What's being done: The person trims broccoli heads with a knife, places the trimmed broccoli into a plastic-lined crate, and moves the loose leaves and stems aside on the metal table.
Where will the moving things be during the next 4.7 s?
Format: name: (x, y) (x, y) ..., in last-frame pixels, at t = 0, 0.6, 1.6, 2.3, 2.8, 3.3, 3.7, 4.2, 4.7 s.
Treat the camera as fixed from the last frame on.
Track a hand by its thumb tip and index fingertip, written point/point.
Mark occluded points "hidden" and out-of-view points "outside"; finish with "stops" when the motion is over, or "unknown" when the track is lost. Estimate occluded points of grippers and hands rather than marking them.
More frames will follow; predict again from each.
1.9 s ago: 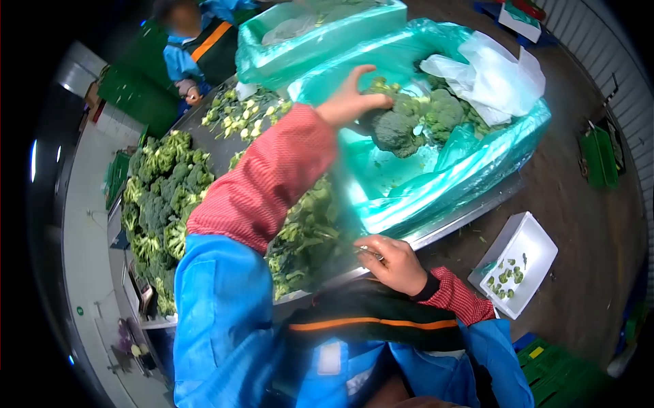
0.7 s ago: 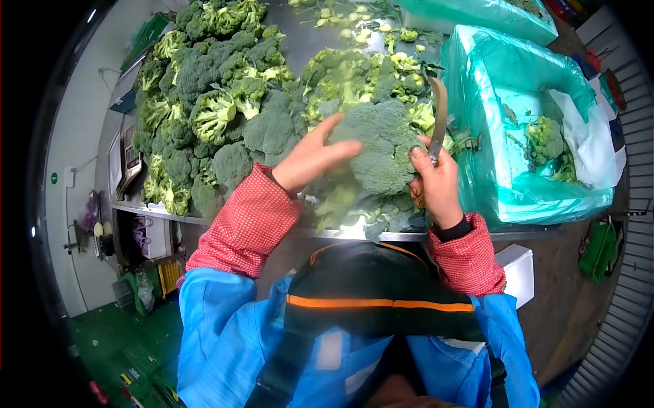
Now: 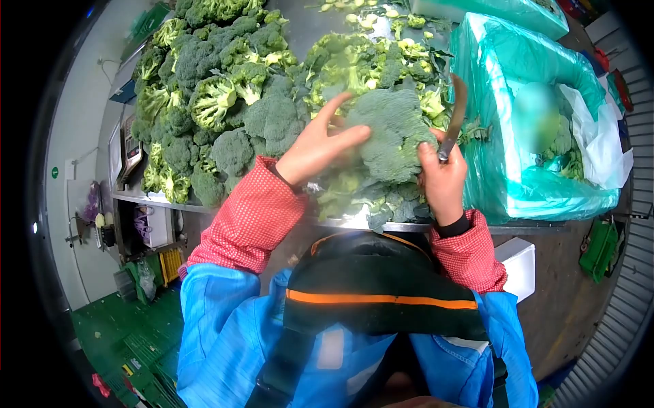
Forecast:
curved knife with wooden handle: (453, 131) (446, 148) (411, 137) (409, 143) (412, 172) hidden hidden hidden (486, 176)
broccoli head: (389, 135) (373, 144) (380, 156) (300, 126) (249, 84) hidden hidden hidden hidden
broccoli head: (553, 135) (553, 135) (553, 135) (553, 135) (553, 135) (553, 135) (553, 130) (546, 121) (413, 73)
left hand: (364, 127)/(349, 100) (364, 145)/(344, 123) (375, 171)/(348, 139) (287, 145)/(261, 100) (254, 94)/(222, 58) (554, 113)/(569, 94) (556, 164)/(583, 148) (565, 114)/(560, 91) (417, 39)/(439, 49)
right hand: (419, 145)/(423, 135) (440, 166)/(443, 160) (416, 157)/(421, 159) (414, 166)/(418, 169) (414, 188)/(418, 187) (441, 224)/(443, 219) (458, 229)/(460, 224) (474, 240)/(475, 235) (481, 200)/(480, 192)

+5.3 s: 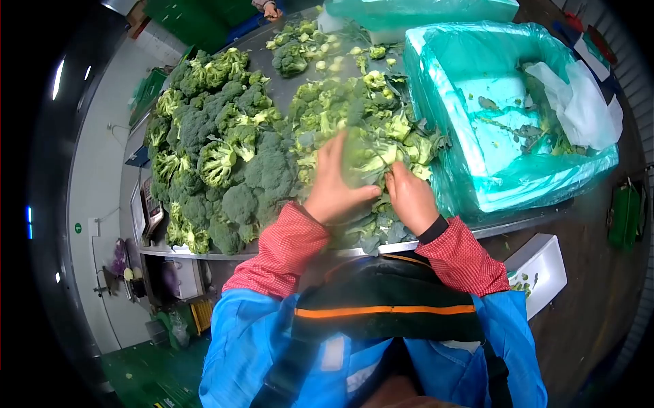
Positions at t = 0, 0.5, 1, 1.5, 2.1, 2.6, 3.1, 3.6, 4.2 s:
curved knife with wooden handle: (389, 167) (401, 160) (388, 142) (370, 163) (337, 148) (385, 146) (365, 179) (386, 159) (371, 179)
broccoli head: (363, 163) (358, 148) (355, 152) (319, 157) (315, 179) (344, 161) (317, 147) (299, 160) (303, 158)
left hand: (375, 190)/(342, 129) (362, 150)/(334, 120) (348, 165)/(333, 128) (310, 180)/(314, 120) (282, 153)/(304, 148) (347, 197)/(312, 137) (311, 164)/(294, 139) (285, 172)/(269, 144) (293, 183)/(272, 142)
right hand: (389, 177)/(396, 175) (403, 173)/(407, 173) (396, 152)/(401, 154) (399, 170)/(401, 169) (341, 185)/(344, 143) (379, 151)/(373, 173) (387, 189)/(391, 187) (390, 176)/(391, 174) (375, 188)/(381, 187)

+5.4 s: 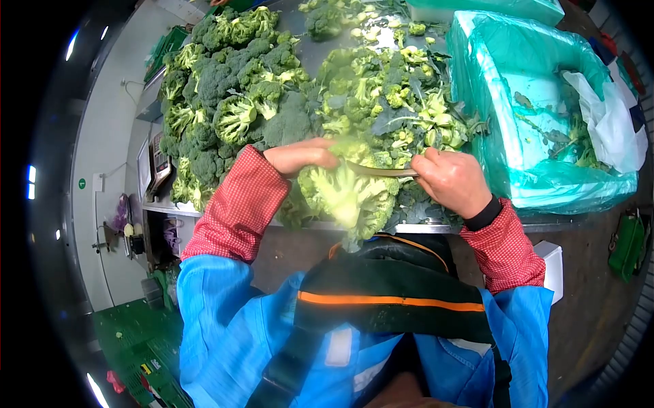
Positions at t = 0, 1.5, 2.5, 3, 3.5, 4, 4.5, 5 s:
curved knife with wooden handle: (386, 172) (412, 132) hidden hidden hidden hidden hidden (464, 138)
broccoli head: (347, 189) (314, 112) hidden hidden hidden hidden hidden (318, 41)
white paper sheet: (608, 124) (608, 124) (608, 124) (620, 131) (564, 130) (534, 121) stops
broccoli head: hidden hidden hidden hidden (615, 164) (603, 142) (612, 108) (393, 100)
left hand: (335, 164)/(356, 150) (291, 113)/(283, 92) (490, 54)/(500, 33) (602, 144)/(628, 153) (584, 147)/(584, 131) (597, 166)/(606, 172) (603, 110)/(602, 78) (379, 90)/(352, 75)
right hand: (417, 173)/(424, 169) (405, 160)/(410, 145) (438, 212)/(438, 203) (477, 237)/(473, 222) (495, 235)/(492, 225) (491, 236)/(489, 224) (478, 252)/(477, 240) (462, 172)/(466, 160)

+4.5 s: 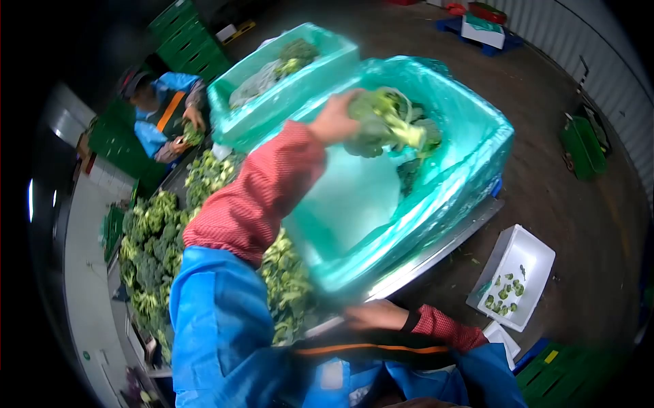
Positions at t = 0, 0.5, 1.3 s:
broccoli head: (378, 121) (217, 271) (231, 286)
left hand: (376, 131)/(368, 95) (210, 266)/(204, 257) (241, 290)/(228, 282)
right hand: (352, 328)/(351, 318) (278, 291)/(278, 280) (281, 275)/(281, 273)

